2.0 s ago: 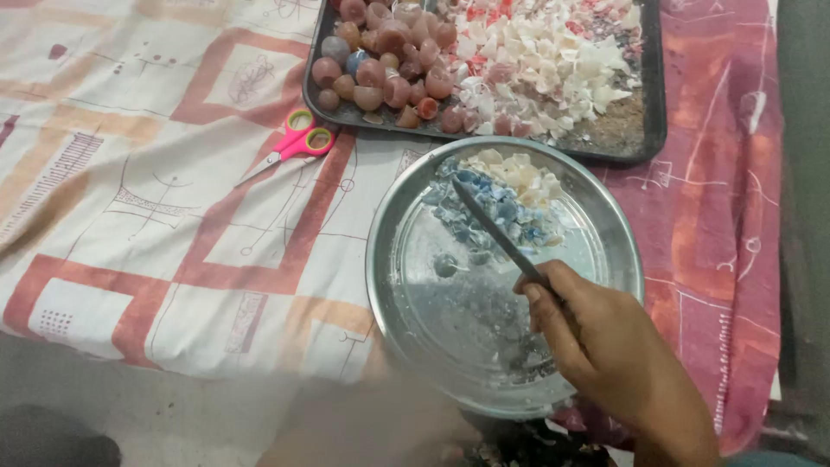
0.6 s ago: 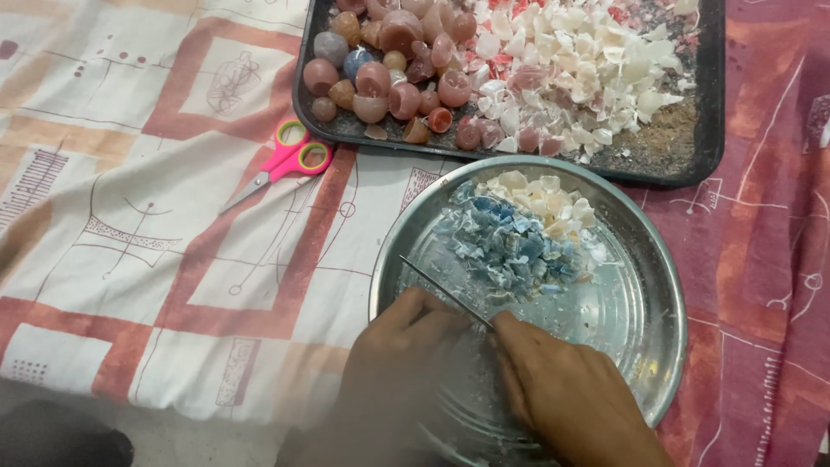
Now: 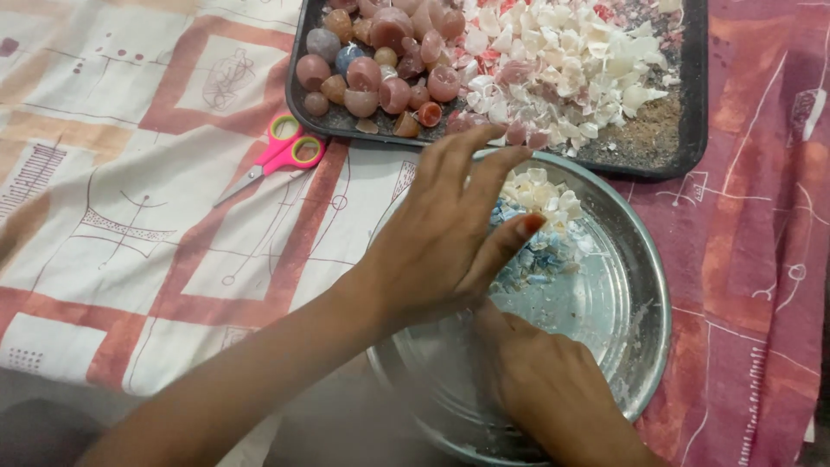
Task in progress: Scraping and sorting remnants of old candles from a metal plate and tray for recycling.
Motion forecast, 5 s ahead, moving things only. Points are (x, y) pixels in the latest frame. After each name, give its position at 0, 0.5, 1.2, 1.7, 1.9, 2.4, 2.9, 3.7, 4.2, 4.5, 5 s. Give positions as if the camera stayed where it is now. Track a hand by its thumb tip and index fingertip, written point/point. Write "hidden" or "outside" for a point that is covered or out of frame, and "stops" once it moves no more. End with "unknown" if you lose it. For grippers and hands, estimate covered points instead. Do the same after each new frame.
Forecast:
dark-bladed knife: hidden hidden (495, 299) (526, 304) (527, 322) (502, 333) (488, 319) hidden hidden (505, 326) (557, 331)
left hand: (525, 214)/(518, 152) (512, 207)/(493, 131) (496, 204)/(483, 141) (448, 335)/(469, 293) (458, 364)/(474, 336) (479, 339)/(456, 332) (502, 314)/(474, 280) (547, 256)/(548, 177) (529, 250)/(548, 180) (536, 248)/(562, 180) (470, 367)/(485, 320)
right hand: (497, 349)/(487, 312) (495, 354)/(485, 318) (501, 318)/(499, 296) (533, 342)/(542, 318) (546, 357)/(548, 326) (524, 378)/(506, 311) (517, 381)/(502, 315) (529, 374)/(495, 322) (527, 371)/(489, 317) (523, 360)/(490, 313) (547, 366)/(568, 340)

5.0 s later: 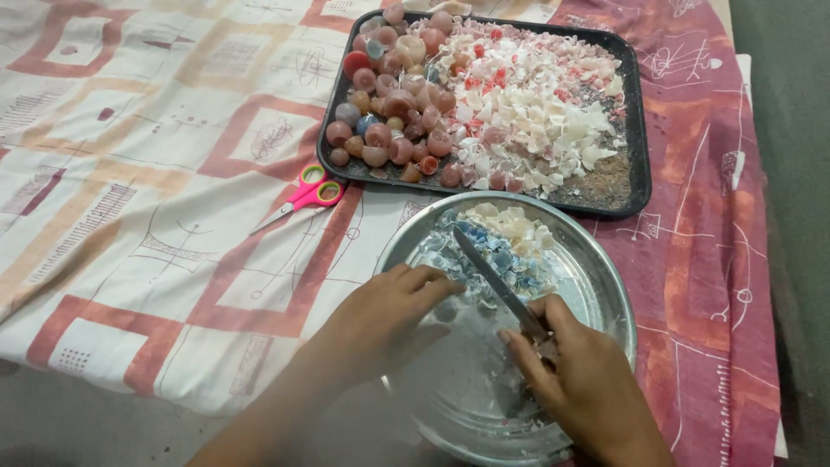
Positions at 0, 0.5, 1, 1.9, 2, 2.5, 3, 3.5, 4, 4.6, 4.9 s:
dark-bladed knife: (514, 304) (487, 309) (473, 322) (458, 317) (457, 315) (451, 315) (466, 301) (499, 299) (513, 296) (482, 321) (504, 310)
left hand: (446, 333)/(456, 294) (451, 313)/(433, 315) (448, 312)/(432, 314) (492, 219)/(482, 174) (493, 222)/(481, 176) (489, 229)/(486, 184) (484, 217)/(492, 177) (470, 309)/(449, 274) (444, 297)/(430, 269) (440, 301)/(430, 274) (441, 310)/(432, 284)
right hand: (506, 329)/(524, 313) (495, 334)/(497, 310) (487, 349)/(486, 321) (488, 355)/(479, 330) (488, 353)/(475, 320) (483, 346)/(479, 329) (498, 345)/(496, 319) (503, 328)/(507, 316) (521, 332)/(529, 304) (503, 353)/(503, 325) (523, 335)/(527, 324)

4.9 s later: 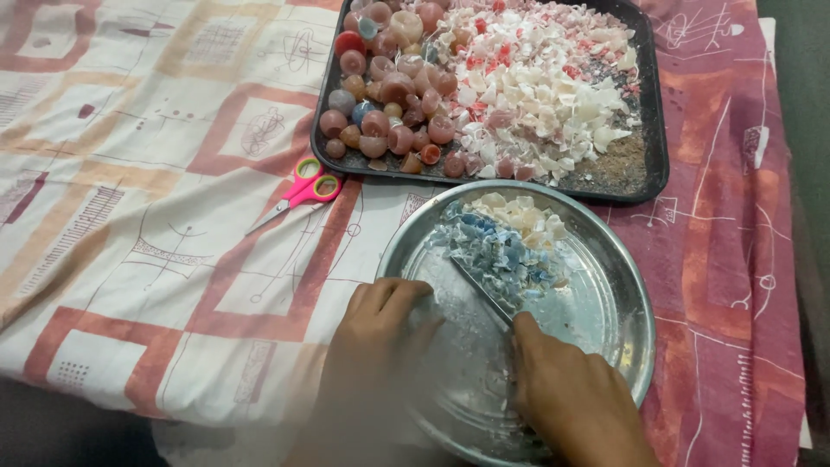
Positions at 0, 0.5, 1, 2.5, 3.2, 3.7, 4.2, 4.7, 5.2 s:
dark-bladed knife: (503, 317) (493, 324) (481, 329) (472, 328) (470, 324) (468, 321) (478, 330) (502, 312) (511, 322)
left hand: (435, 322)/(425, 295) (423, 330)/(433, 284) (428, 308)/(425, 275) (520, 251)/(502, 181) (501, 252)/(499, 193) (460, 331)/(429, 301) (440, 335)/(433, 325) (436, 338)/(438, 327) (434, 317)/(432, 312)
right hand: (523, 343)/(528, 331) (517, 369)/(515, 335) (500, 371)/(500, 339) (511, 379)/(492, 340) (483, 367)/(480, 351) (500, 364)/(491, 338) (508, 352)/(501, 329) (503, 342)/(513, 331) (522, 359)/(522, 311)

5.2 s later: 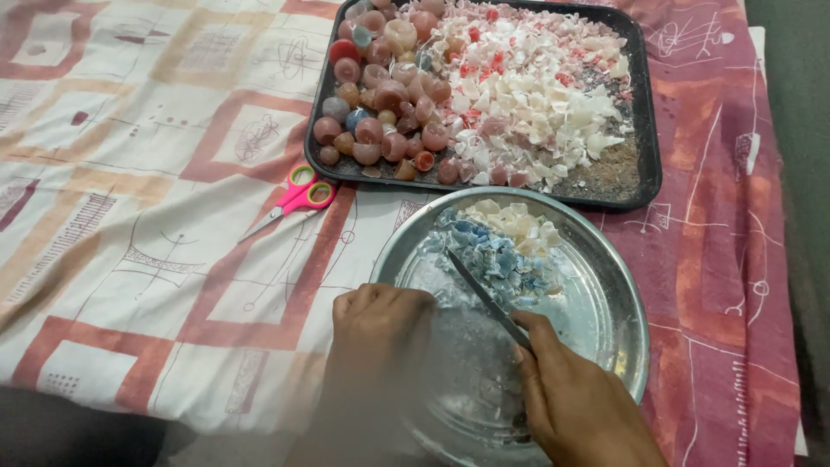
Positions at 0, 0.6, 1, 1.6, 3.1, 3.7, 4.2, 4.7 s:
dark-bladed knife: (507, 322) (498, 334) (483, 338) (473, 331) (480, 363) (492, 307) (566, 265) (629, 257)
left hand: (431, 316)/(429, 310) (424, 324)/(432, 307) (428, 313)/(426, 307) (434, 245)/(446, 220) (373, 245)/(387, 222) (380, 278)/(380, 252) (332, 121)/(339, 105) (351, 118)/(365, 101)
right hand: (517, 358)/(519, 311) (513, 371)/(508, 325) (493, 370)/(495, 340) (511, 384)/(497, 343) (499, 380)/(508, 371) (512, 325)/(521, 324) (576, 303)/(575, 326) (647, 283)/(622, 305)

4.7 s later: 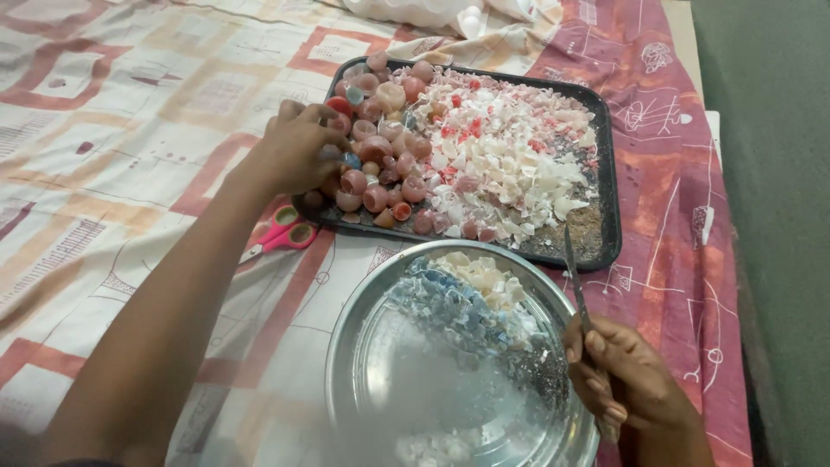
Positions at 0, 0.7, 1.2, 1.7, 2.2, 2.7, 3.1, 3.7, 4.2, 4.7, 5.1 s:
dark-bladed knife: (582, 311) (541, 308) (444, 349) (437, 375) (440, 382) (440, 383) (437, 381) (440, 379) (439, 379) (446, 386) (448, 383)
round blue candle stub: (350, 160) (384, 343) (381, 339) (385, 351) stops
left hand: (334, 166)/(348, 151) (386, 369)/(383, 328) (388, 362)/(369, 339) (386, 357)/(375, 351) (394, 364)/(387, 338) (391, 356)/(388, 340) (392, 360)/(384, 348) (396, 364)/(385, 350) (395, 370)/(386, 337) (394, 365)/(382, 327) (396, 367)/(390, 340)
right hand: (598, 337)/(577, 357) (555, 345)/(533, 329) (456, 390)/(452, 332) (442, 411)/(440, 346) (450, 421)/(441, 349) (451, 424)/(439, 351) (449, 426)/(437, 351) (440, 420)/(437, 349) (450, 420)/(442, 356) (472, 444)/(457, 379) (478, 432)/(459, 383)

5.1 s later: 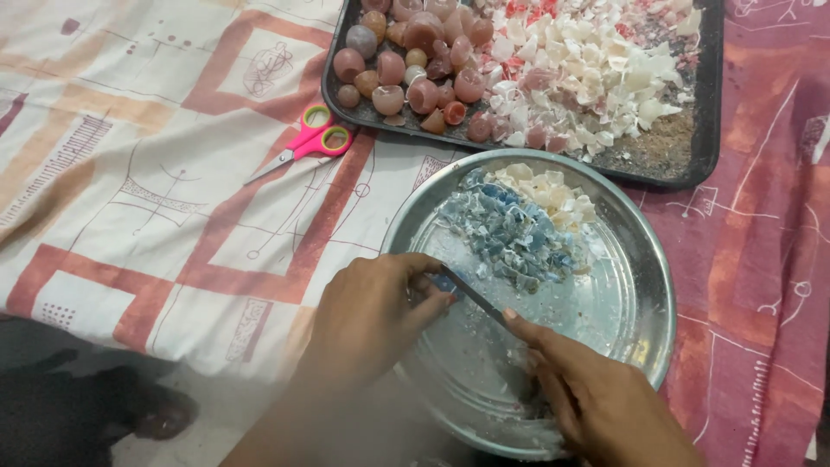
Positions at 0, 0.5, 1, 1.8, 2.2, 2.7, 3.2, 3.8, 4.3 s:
dark-bladed knife: (498, 317) (502, 319) (509, 325) (504, 322) (504, 317) (536, 340) (539, 322) (486, 301) (475, 303)
left hand: (448, 300)/(439, 269) (446, 306)/(443, 274) (449, 306)/(445, 276) (451, 303)/(445, 270) (450, 301)/(446, 272) (452, 302)/(444, 268) (458, 304)/(444, 264) (452, 298)/(430, 263) (497, 211)/(490, 186)
right hand: (529, 369)/(510, 317) (540, 372)/(518, 330) (551, 381)/(530, 328) (538, 378)/(514, 321) (536, 367)/(519, 319) (574, 392)/(548, 335) (564, 376)/(551, 321) (496, 331)/(502, 315) (487, 344)/(486, 314)

